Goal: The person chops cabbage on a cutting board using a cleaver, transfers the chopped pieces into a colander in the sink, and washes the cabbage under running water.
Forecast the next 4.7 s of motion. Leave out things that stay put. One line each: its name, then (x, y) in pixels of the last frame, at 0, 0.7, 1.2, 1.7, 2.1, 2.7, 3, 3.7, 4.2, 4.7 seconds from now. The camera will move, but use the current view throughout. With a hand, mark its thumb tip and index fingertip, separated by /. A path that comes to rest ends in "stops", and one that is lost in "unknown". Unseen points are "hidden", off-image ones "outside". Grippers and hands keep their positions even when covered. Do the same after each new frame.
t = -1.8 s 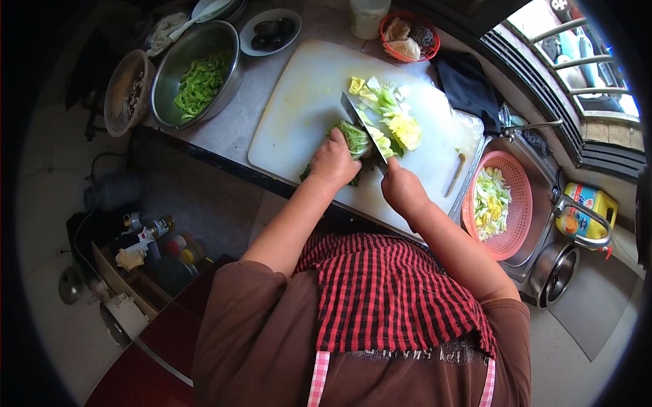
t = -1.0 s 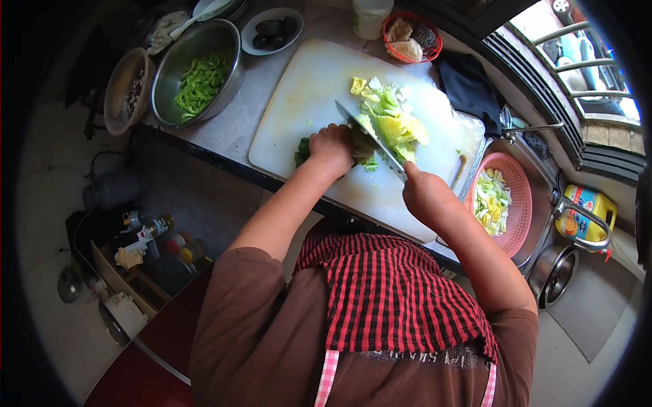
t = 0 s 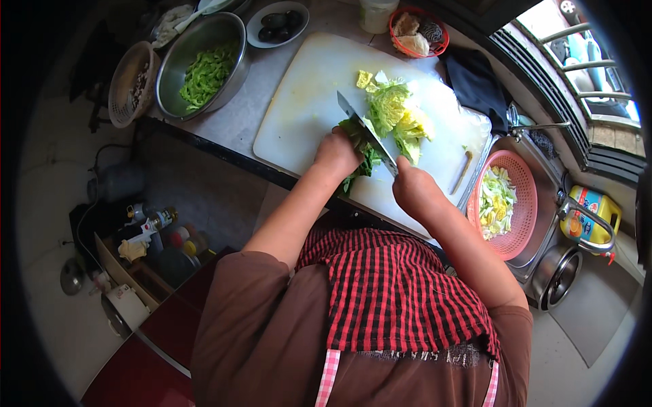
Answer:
cleaver with wooden handle: (369, 133) (386, 131) (355, 133) (373, 156) (376, 137) (349, 148) (412, 134) (434, 144) (462, 172) (535, 237)
bunch of cabbage: (365, 146) (362, 145) (367, 138) (377, 142) (385, 134) (387, 126) (381, 129) (413, 120) (460, 141) (531, 217)
left hand: (361, 156)/(346, 139) (354, 151)/(352, 131) (351, 154)/(352, 143) (354, 164)/(356, 150) (352, 170)/(351, 163) (350, 182)/(353, 170) (357, 164)/(354, 144) (419, 147)/(417, 109) (454, 166)/(461, 138) (516, 229)/(528, 209)
right hand: (402, 179)/(402, 175) (425, 186)/(424, 179) (396, 169)/(395, 165) (410, 195)/(409, 191) (404, 181)/(403, 177) (388, 190)/(388, 186) (428, 191)/(426, 184) (432, 182)/(430, 175) (455, 209)/(455, 200) (522, 262)/(522, 258)

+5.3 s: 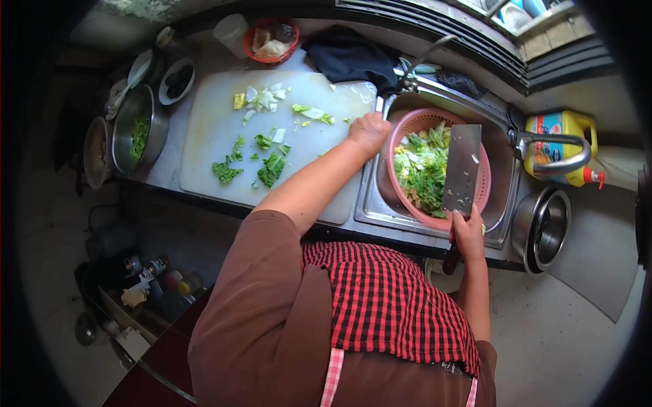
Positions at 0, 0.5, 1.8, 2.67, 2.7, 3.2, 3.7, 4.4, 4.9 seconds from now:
cleaver with wooden handle: (461, 173) (413, 126) (351, 144) (293, 160) (297, 160) (459, 178) (450, 160) (414, 142) (459, 172)
handful of cabbage scraps: (265, 153) (265, 153) (279, 163) (277, 148) (282, 148) (446, 166) hidden hidden hidden
left hand: (384, 130)/(383, 129) (349, 110)/(355, 105) (266, 150)/(270, 128) (293, 153)/(279, 135) (298, 153)/(285, 134) (442, 186)/(451, 159) (247, 150)/(224, 138) (338, 129)/(327, 104) (348, 138)/(356, 129)
right hand: (458, 214)/(457, 208) (425, 177)/(425, 169) (360, 174)/(364, 173) (301, 182)/(304, 181) (306, 183)/(309, 181) (448, 212)/(450, 210) (450, 197)/(450, 195) (417, 182)/(420, 180) (464, 206)/(464, 204)

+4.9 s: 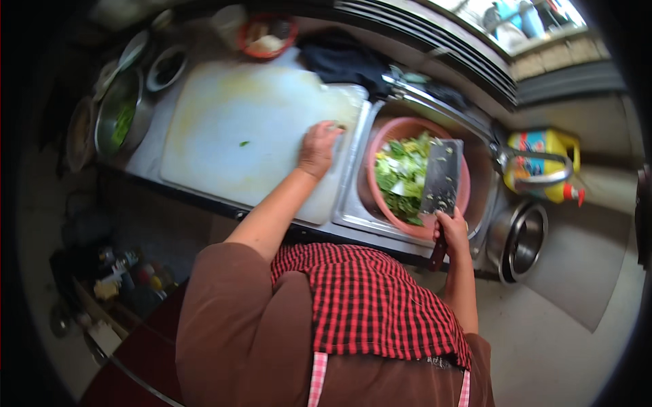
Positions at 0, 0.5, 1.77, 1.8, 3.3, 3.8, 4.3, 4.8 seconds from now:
cleaver with wooden handle: (441, 182) (466, 176) (457, 158) (451, 158) (462, 214) (454, 196) (449, 188) (452, 179)
left hand: (334, 140)/(343, 132) (312, 157)/(320, 147) (478, 188)/(477, 188) (478, 190)/(476, 189) (483, 173)/(478, 173) (300, 124)/(294, 103) (264, 102)/(245, 85) (305, 142)/(293, 115)
right hand: (444, 216)/(444, 213) (476, 207)/(473, 200) (463, 203)/(462, 195) (457, 206)/(454, 200) (450, 221)/(445, 206) (468, 222)/(466, 213) (466, 219)/(465, 210) (468, 213)/(468, 203)

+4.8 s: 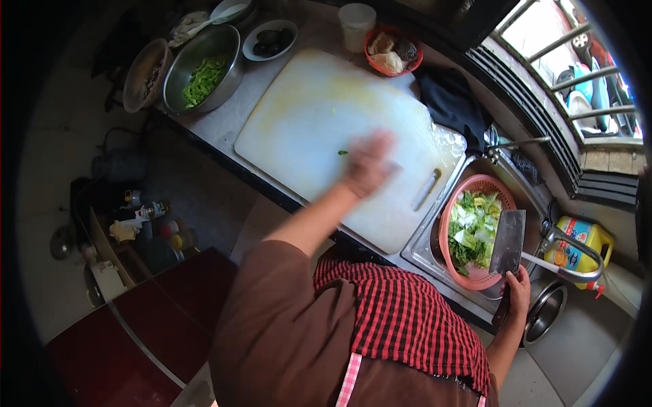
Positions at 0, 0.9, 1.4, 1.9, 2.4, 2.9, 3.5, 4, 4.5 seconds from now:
cleaver with wooden handle: (507, 244) (516, 240) (511, 246) (463, 191) (415, 137) (408, 146) stops
left hand: (396, 171)/(393, 142) (497, 245)/(498, 240) (498, 244)/(498, 241) (414, 192)/(427, 173) (386, 163)/(402, 142) (464, 201)/(464, 197) (469, 224)/(467, 218) (468, 234)/(471, 225) (451, 208)/(463, 201)
right hand: (509, 276)/(511, 267) (508, 267)/(510, 258) (492, 265)/(496, 251) (514, 229)/(508, 223) (481, 235)/(482, 227) (454, 267)/(458, 249) (478, 241)/(478, 229) (478, 242)/(477, 231) (489, 248)/(489, 238)

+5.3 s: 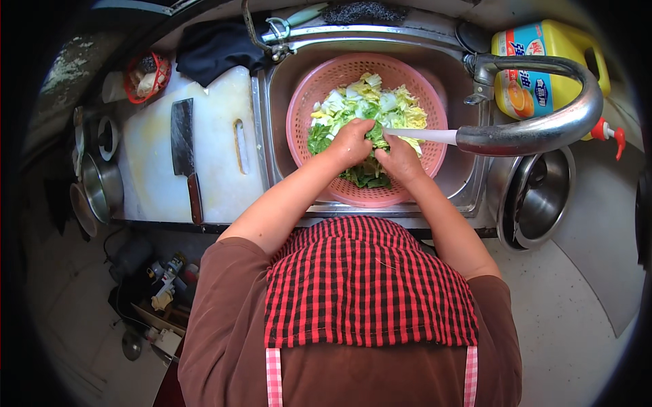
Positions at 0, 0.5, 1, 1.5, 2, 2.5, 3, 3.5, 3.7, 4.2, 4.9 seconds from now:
bunch of cabbage: (369, 124) (368, 127) (368, 127) (369, 123) (384, 121) (370, 123) (367, 125) (364, 124) stops
left hand: (366, 140)/(376, 123) (345, 153)/(365, 120) (360, 133)/(356, 119) (349, 128)/(337, 112) (369, 136)/(355, 120) (370, 134)/(365, 138) (356, 136)/(353, 133) (335, 141)/(335, 127) (348, 151)/(351, 143) (354, 140)/(358, 135) (346, 163)/(349, 137)
right hand: (380, 151)/(382, 136) (397, 158)/(400, 143) (377, 136)/(384, 118) (396, 139)/(398, 130) (391, 130)/(393, 127) (383, 125)/(374, 133) (378, 132)/(378, 134) (379, 163)/(388, 147) (364, 157)/(367, 145) (368, 142)/(365, 141) (378, 177)/(378, 153)

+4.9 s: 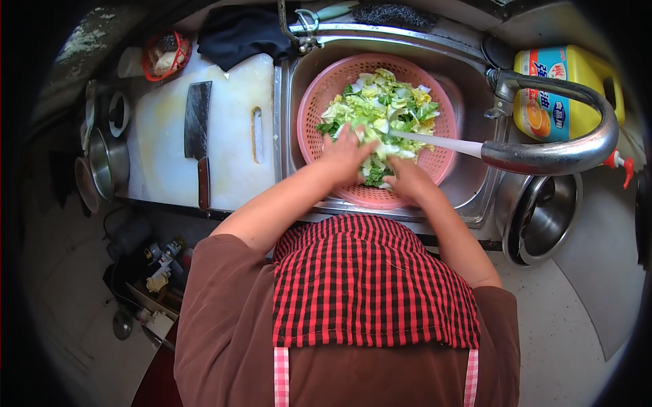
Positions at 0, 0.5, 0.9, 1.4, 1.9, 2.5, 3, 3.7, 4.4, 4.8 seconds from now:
left hand: (358, 162)/(363, 137) (371, 136)/(369, 123) (383, 143)/(380, 137) (364, 173)/(372, 157) (382, 145)/(388, 143) (375, 122)/(376, 123) (382, 124)/(377, 118) (386, 112)/(380, 116) (353, 124)/(355, 112) (364, 128)/(367, 109)
right hand: (388, 179)/(390, 155) (379, 163)/(385, 143) (387, 135)/(386, 123) (386, 181)/(381, 156) (390, 148)/(391, 134) (386, 136)/(391, 131) (406, 130)/(408, 121) (397, 110)/(388, 123) (400, 124)/(401, 115) (417, 126)/(419, 117)

